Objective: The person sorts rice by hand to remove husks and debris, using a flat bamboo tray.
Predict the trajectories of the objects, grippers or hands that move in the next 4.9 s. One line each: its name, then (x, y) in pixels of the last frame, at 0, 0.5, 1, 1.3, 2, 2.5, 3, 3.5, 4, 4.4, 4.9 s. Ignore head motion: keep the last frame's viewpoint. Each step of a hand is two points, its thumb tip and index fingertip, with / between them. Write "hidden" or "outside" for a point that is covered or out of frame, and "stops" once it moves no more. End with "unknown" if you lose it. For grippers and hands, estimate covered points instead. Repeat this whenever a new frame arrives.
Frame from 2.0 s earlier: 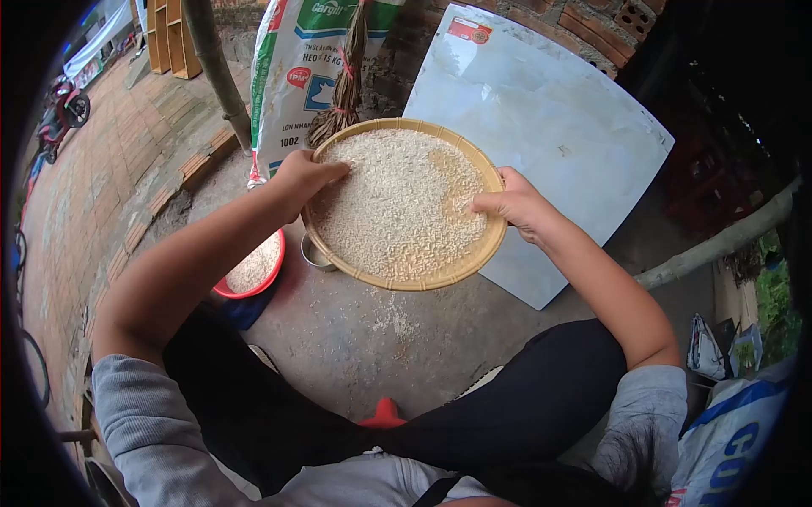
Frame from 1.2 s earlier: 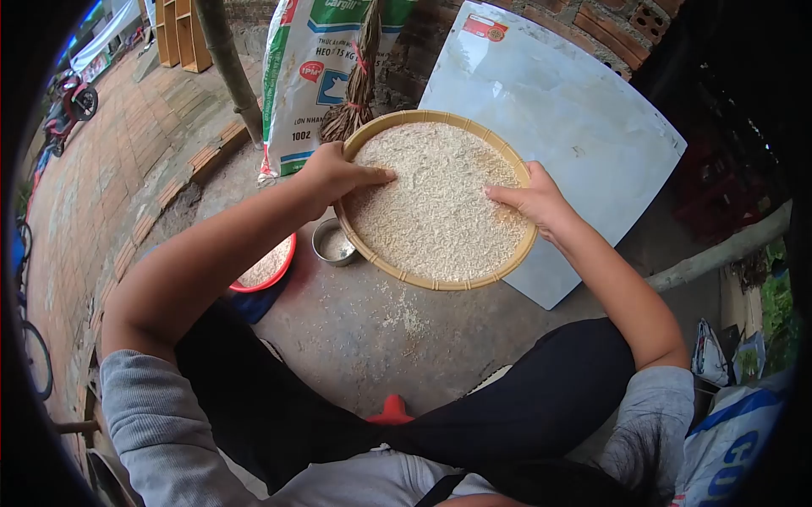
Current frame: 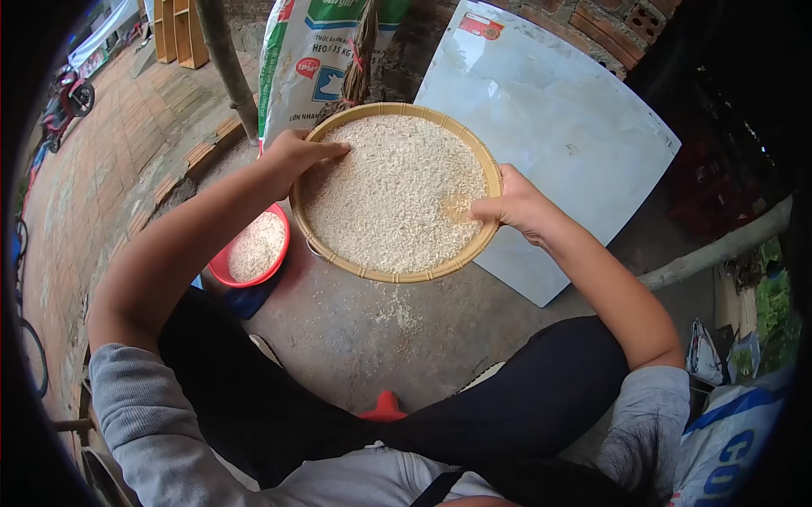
round woven bamboo tray with rice: (396, 193) (420, 191) (431, 205) (424, 202) (444, 202) (414, 195) (421, 207) (412, 196) (432, 198) (434, 194) (417, 188)
left hand: (351, 149)/(342, 152) (334, 130)/(342, 157) (346, 157)/(346, 166) (343, 157)/(346, 167) (363, 160)/(369, 168) (340, 148)/(349, 165) (342, 162)/(348, 169) (332, 148)/(353, 161) (355, 158)/(353, 166) (363, 163)/(356, 165) (350, 148)/(344, 158)
right hand: (469, 206)/(478, 180) (501, 151)/(490, 169) (501, 158)/(484, 166) (494, 167)/(477, 172) (510, 174)/(493, 180) (497, 162)/(472, 171) (495, 162)/(465, 174) (510, 156)/(472, 166) (509, 162)/(479, 168) (502, 167)/(479, 172) (494, 164)/(470, 169)

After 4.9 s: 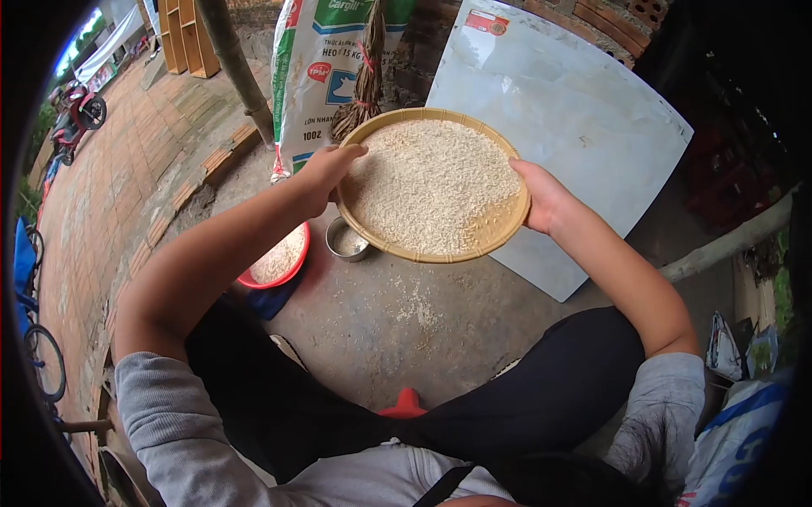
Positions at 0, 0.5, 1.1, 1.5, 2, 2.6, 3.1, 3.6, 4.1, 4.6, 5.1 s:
round woven bamboo tray with rice: (431, 185) (415, 188) (434, 185) (427, 179) (453, 192) (422, 174) (424, 178) (444, 188) (450, 182) (441, 184) (432, 186)
left hand: (363, 149)/(359, 159) (348, 142)/(350, 158) (366, 162)/(363, 167) (354, 151)/(352, 159) (382, 169)/(379, 176) (346, 132)/(355, 144) (350, 149)/(351, 159) (382, 175)/(374, 177) (380, 162)/(376, 163) (363, 158)/(365, 164) (365, 151)/(362, 164)
right hand: (506, 159)/(483, 165) (496, 174)/(470, 183) (513, 160)/(489, 164) (509, 155)/(487, 161) (523, 160)/(500, 166) (516, 154)/(489, 162) (508, 154)/(483, 164) (514, 162)/(490, 167) (522, 160)/(501, 166) (514, 170)/(497, 174) (508, 172)/(488, 176)

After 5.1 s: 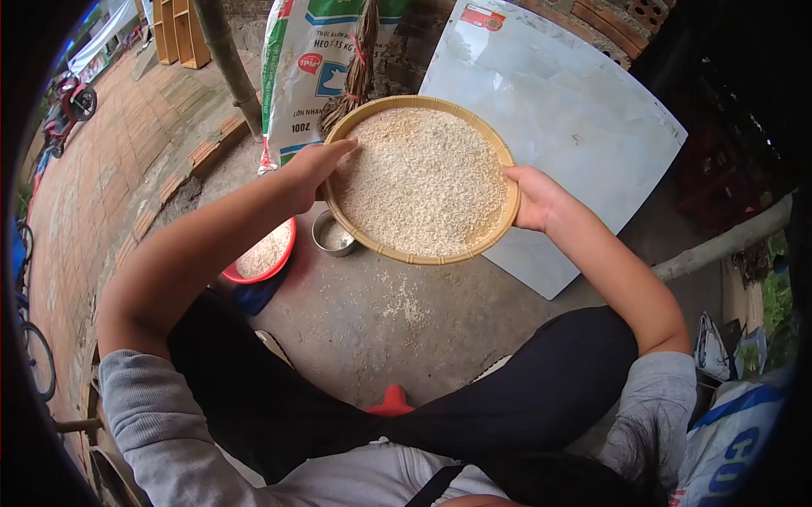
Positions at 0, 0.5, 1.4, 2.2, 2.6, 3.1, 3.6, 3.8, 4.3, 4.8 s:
round woven bamboo tray with rice: (421, 180) (403, 175) (412, 177) (412, 177) (411, 171) (402, 176) (419, 177) (411, 175) (416, 189) (428, 290)
left hand: (354, 144)/(350, 157) (335, 138)/(334, 154) (343, 138)/(344, 155) (344, 138)/(347, 153) (330, 132)/(341, 149) (324, 144)/(327, 161) (334, 154)/(340, 168) (325, 141)/(331, 158) (341, 168)/(343, 187) (376, 294)/(365, 314)
right hand: (500, 167)/(479, 172) (487, 169)/(464, 178) (501, 160)/(477, 173) (497, 171)/(477, 178) (491, 157)/(470, 166) (487, 165)/(463, 177) (499, 151)/(476, 158) (494, 156)/(469, 165) (497, 172)/(478, 180) (479, 278)/(478, 283)

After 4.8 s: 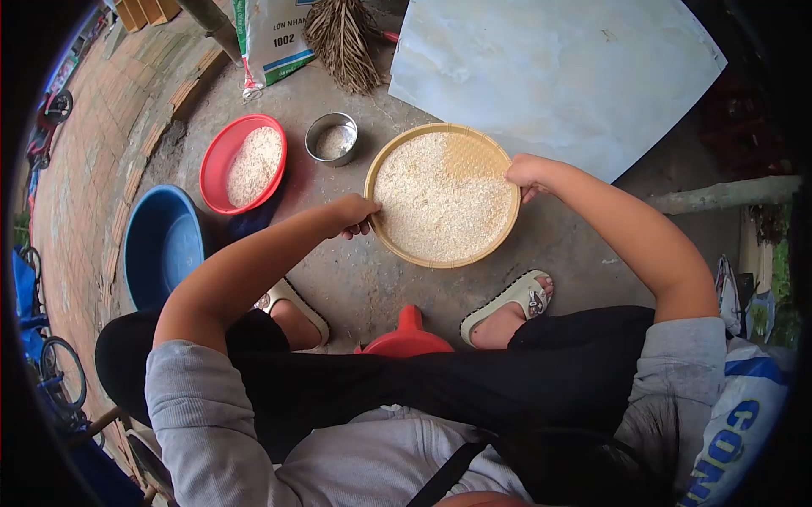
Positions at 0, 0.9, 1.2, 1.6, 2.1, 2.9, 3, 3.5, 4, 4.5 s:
round woven bamboo tray with rice: (443, 195) (404, 193) stops
left hand: (382, 204)/(371, 228) (396, 203)/(398, 194) (414, 187)/(414, 184) (412, 192)/(414, 176) (426, 181)/(425, 172) (383, 201)/(378, 176) (384, 202)/(380, 176) unknown
right hand: (502, 181)/(501, 186) (438, 179)/(442, 179) (430, 177)/(417, 187) (452, 181)/(442, 183) (435, 173)/(421, 174) (329, 141)/(324, 136) (332, 133)/(325, 126) (377, 124)/(372, 104) (407, 187)/(417, 166) (417, 185)/(431, 167)

